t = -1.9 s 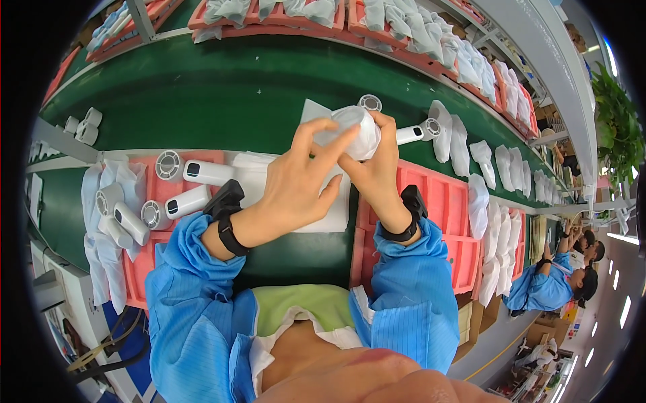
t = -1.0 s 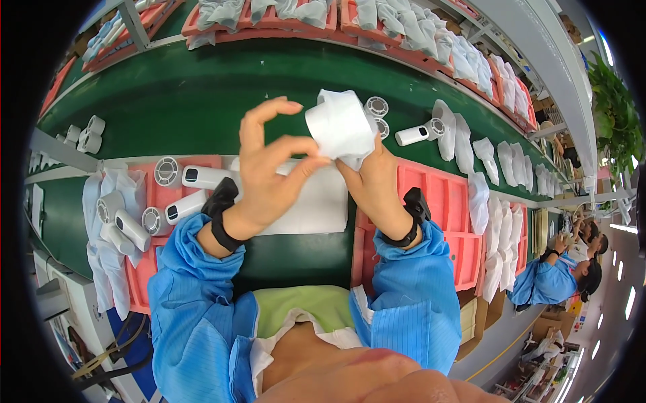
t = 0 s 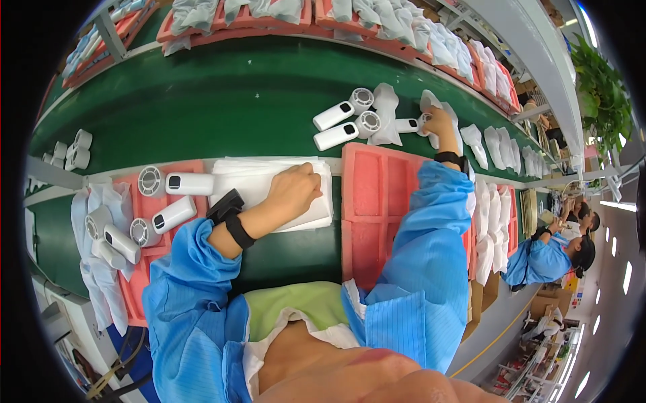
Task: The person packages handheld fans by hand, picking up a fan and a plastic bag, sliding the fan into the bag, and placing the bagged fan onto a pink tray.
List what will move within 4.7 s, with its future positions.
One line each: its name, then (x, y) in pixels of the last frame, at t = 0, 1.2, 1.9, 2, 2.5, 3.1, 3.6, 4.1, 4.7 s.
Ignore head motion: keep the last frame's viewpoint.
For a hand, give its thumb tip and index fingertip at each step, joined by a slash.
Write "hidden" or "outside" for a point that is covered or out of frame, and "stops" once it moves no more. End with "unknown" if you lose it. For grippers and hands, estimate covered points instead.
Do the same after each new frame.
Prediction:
white handheld fan: (415, 125) (204, 207) (211, 191) (187, 208) (282, 139) (305, 121) (313, 103) (352, 116) (352, 116)
white handheld fan: (343, 110) (343, 110) (343, 110) (343, 110) (343, 110) (343, 110) (343, 110) (396, 117) (337, 166)
white plastic bag: (288, 196) (240, 155) (269, 146) (270, 140) (291, 129) (303, 119) (311, 103) (352, 116) (352, 116)
left hand: (319, 194)/(312, 190) (249, 145)/(251, 133) (292, 166)/(287, 123) (288, 172)/(281, 125) (302, 167)/(286, 135) (297, 149)/(283, 140) (317, 149)/(306, 141) (325, 198)/(319, 191) (291, 163)/(284, 166)
right hand: (425, 124)/(425, 108) (264, 181)/(258, 133) (279, 174)/(309, 124) (289, 167)/(317, 120) (304, 153)/(309, 120) (306, 152)/(319, 116) (312, 117)/(325, 99) (408, 118)/(410, 103) (373, 162)/(380, 114)

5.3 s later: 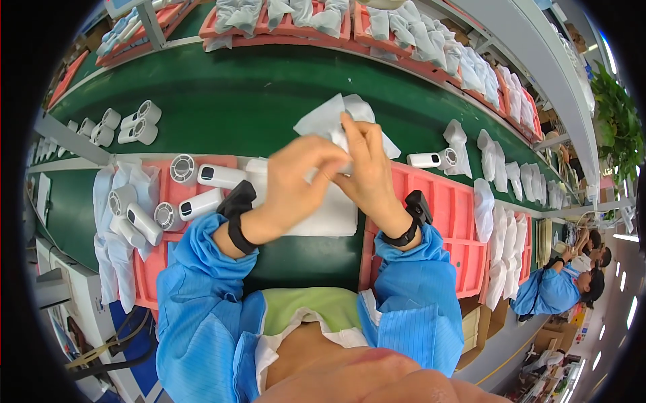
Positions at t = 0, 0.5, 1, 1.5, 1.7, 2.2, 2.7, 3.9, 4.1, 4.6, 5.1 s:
white handheld fan: (341, 141) (359, 147) (355, 132) (334, 111) (348, 111) (351, 121) stops
white handheld fan: (433, 159) (433, 159) (433, 159) (433, 159) (433, 159) (454, 164) (376, 162) (257, 141) (299, 128) (245, 149) (368, 115)
white plastic bag: (325, 123) (346, 147) (347, 133) (332, 111) (347, 111) (351, 121) stops
white plastic bag: hidden hidden hidden hidden hidden (318, 197) (308, 191) (304, 137) (337, 129) (304, 132) (368, 115)
left hand: (332, 158)/(338, 153) (346, 158)/(351, 118) (349, 159)/(340, 133) (312, 110)/(303, 99) (362, 177)/(357, 165) (353, 202)/(348, 195) (330, 166)/(323, 166) (322, 162)/(321, 130) (307, 154)/(296, 119) (286, 123)/(275, 114) (300, 239)/(300, 221)
right hand: (335, 169)/(343, 127) (342, 169)/(366, 124) (346, 159)/(358, 128) (332, 143)/(346, 129) (346, 131)/(357, 124) (465, 168)/(467, 156) (411, 160)/(421, 128) (317, 167)/(334, 125) (327, 162)/(334, 131) (318, 160)/(323, 131) (255, 187)/(249, 160)

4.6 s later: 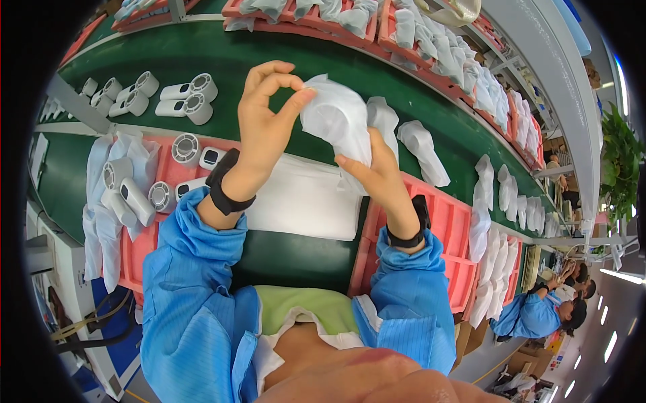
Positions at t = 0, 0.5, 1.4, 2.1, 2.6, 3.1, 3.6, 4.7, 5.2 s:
white handheld fan: (338, 123) (381, 117) stops
white handheld fan: (205, 155) (205, 155) (316, 133) (419, 161) (387, 134) (382, 127) (389, 122) (463, 134) (463, 134)
white handheld fan: (185, 108) (185, 108) (185, 108) (185, 108) (185, 108) (185, 108) (185, 108) (202, 128) (367, 135)
white plastic bag: (338, 123) (381, 117) stops
white plastic bag: hidden (259, 210) (265, 214) (371, 170) (424, 122) (434, 135) (423, 127) (463, 134) (463, 134)
left hand: (324, 109)/(314, 97) (306, 235)/(309, 216) (307, 220)/(305, 213) (370, 147)/(361, 144) (396, 168)/(404, 152) (404, 159)/(415, 115) (403, 153)/(399, 125) (339, 217)/(343, 201) (340, 199)/(336, 191)
right hand: (344, 154)/(354, 126) (269, 174)/(268, 143) (280, 161)/(291, 123) (442, 180)/(455, 142) (387, 153)/(413, 106) (399, 173)/(433, 118) (387, 156)/(408, 138) (239, 138)/(244, 101) (409, 146)/(424, 114)

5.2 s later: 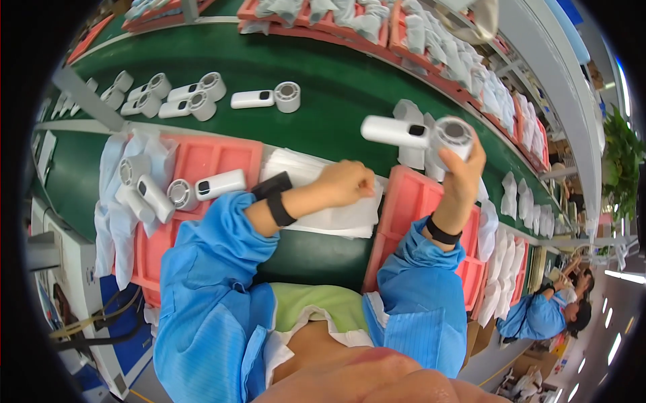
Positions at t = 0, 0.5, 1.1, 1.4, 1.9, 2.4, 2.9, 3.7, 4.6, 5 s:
white handheld fan: (419, 135) (442, 156) (419, 140) (429, 132) (419, 116) (410, 125) (417, 122) hidden (461, 138) (461, 138)
white handheld fan: (266, 98) (266, 98) (266, 98) (266, 98) (266, 98) (266, 98) (266, 98) (378, 115) (387, 143) (362, 130)
white plastic bag: (338, 207) (415, 140) (420, 124) (427, 123) (420, 114) (410, 125) (417, 122) hidden (461, 138) (461, 138)
white plastic bag: hidden hidden hidden hidden hidden hidden hidden (336, 205) (373, 127) (358, 130)
left hand: (366, 196)/(363, 189) (398, 135)/(395, 137) (409, 168)/(420, 162) (408, 168)/(428, 153) (403, 145)/(413, 113) (409, 141)/(404, 123) (382, 166)/(378, 152) (364, 181)/(363, 177) (398, 163)/(405, 150) (392, 147)/(396, 116)
right hand: (433, 148)/(445, 120) (413, 174)/(429, 134) (394, 154)/(414, 118) (402, 147)/(424, 118) (390, 157)/(418, 129) (386, 152)/(398, 130) (411, 144)/(423, 132) (388, 122)/(398, 98) (391, 147)/(416, 111) (383, 155)/(410, 117)

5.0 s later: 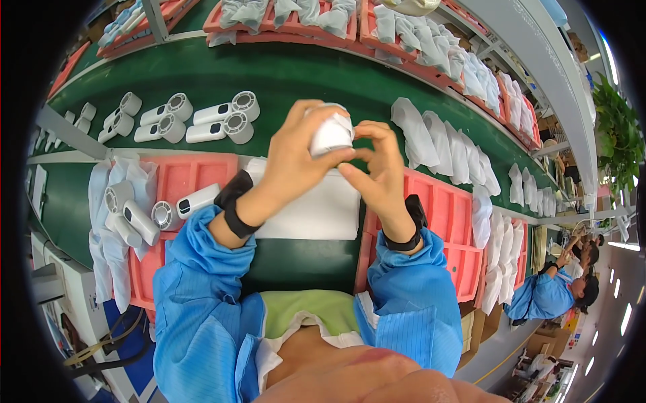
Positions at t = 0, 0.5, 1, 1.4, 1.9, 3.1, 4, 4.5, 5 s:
white handheld fan: (331, 131) (333, 131) (394, 115) (422, 133) stops
white handheld fan: (187, 206) (187, 206) (187, 206) (187, 206) (197, 219) (399, 154) (339, 146) (361, 144) (385, 123)
white plastic bag: (331, 131) (334, 131) (396, 114) (422, 133) stops
white plastic bag: hidden hidden hidden hidden hidden (454, 167) (431, 130) (372, 148) (457, 128)
left hand: (343, 152)/(342, 118) (336, 148)/(326, 128) (309, 202)/(302, 189) (289, 267)/(292, 249) (288, 241)/(290, 232) (365, 145)/(362, 147) (353, 148)/(352, 141) (352, 172)/(364, 138) (364, 149)/(361, 112)
right hand: (334, 162)/(360, 116) (338, 156)/(352, 131) (360, 151)/(372, 133) (191, 254)/(173, 229) (168, 254)/(150, 239) (421, 170)/(430, 134) (341, 165)/(360, 118) (343, 162)/(367, 121) (365, 159)/(375, 129)

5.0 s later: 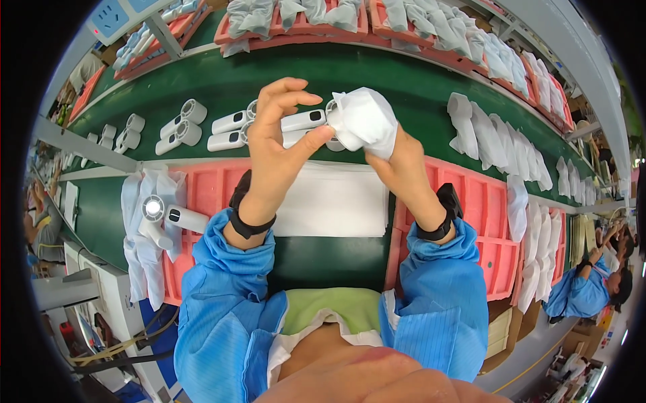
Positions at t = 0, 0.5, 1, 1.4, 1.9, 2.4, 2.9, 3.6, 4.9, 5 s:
white handheld fan: (363, 121) (369, 122) (400, 112) (459, 120) stops
white handheld fan: (318, 138) (318, 138) (318, 138) (347, 136) (455, 126) (398, 138) (399, 128) (380, 121) (443, 96) (443, 96)
white handheld fan: (311, 118) (311, 118) (311, 118) (311, 118) (311, 118) (311, 118) (311, 118) (311, 118) (422, 114) (427, 114)
white plastic bag: (363, 121) (401, 115) (403, 112) (459, 120) stops
white plastic bag: hidden hidden hidden (336, 191) (356, 194) (356, 131) (385, 126) (372, 122) (443, 96) (443, 96)
left hand: (339, 151)/(328, 115) (364, 151)/(347, 133) (360, 139)/(351, 132) (383, 210)/(378, 198) (378, 172)/(375, 169) (348, 114)/(353, 118) (388, 170)/(393, 147) (373, 147)/(356, 114) (390, 186)/(387, 182) (389, 181)/(386, 179)
right hand: (360, 158)/(365, 127) (367, 151)/(380, 125) (394, 136)/(398, 125) (367, 151)/(370, 123) (447, 142)/(451, 106) (380, 160)/(383, 113) (384, 141)/(398, 99) (373, 157)/(381, 123) (421, 122)/(427, 107) (431, 123)/(437, 107)

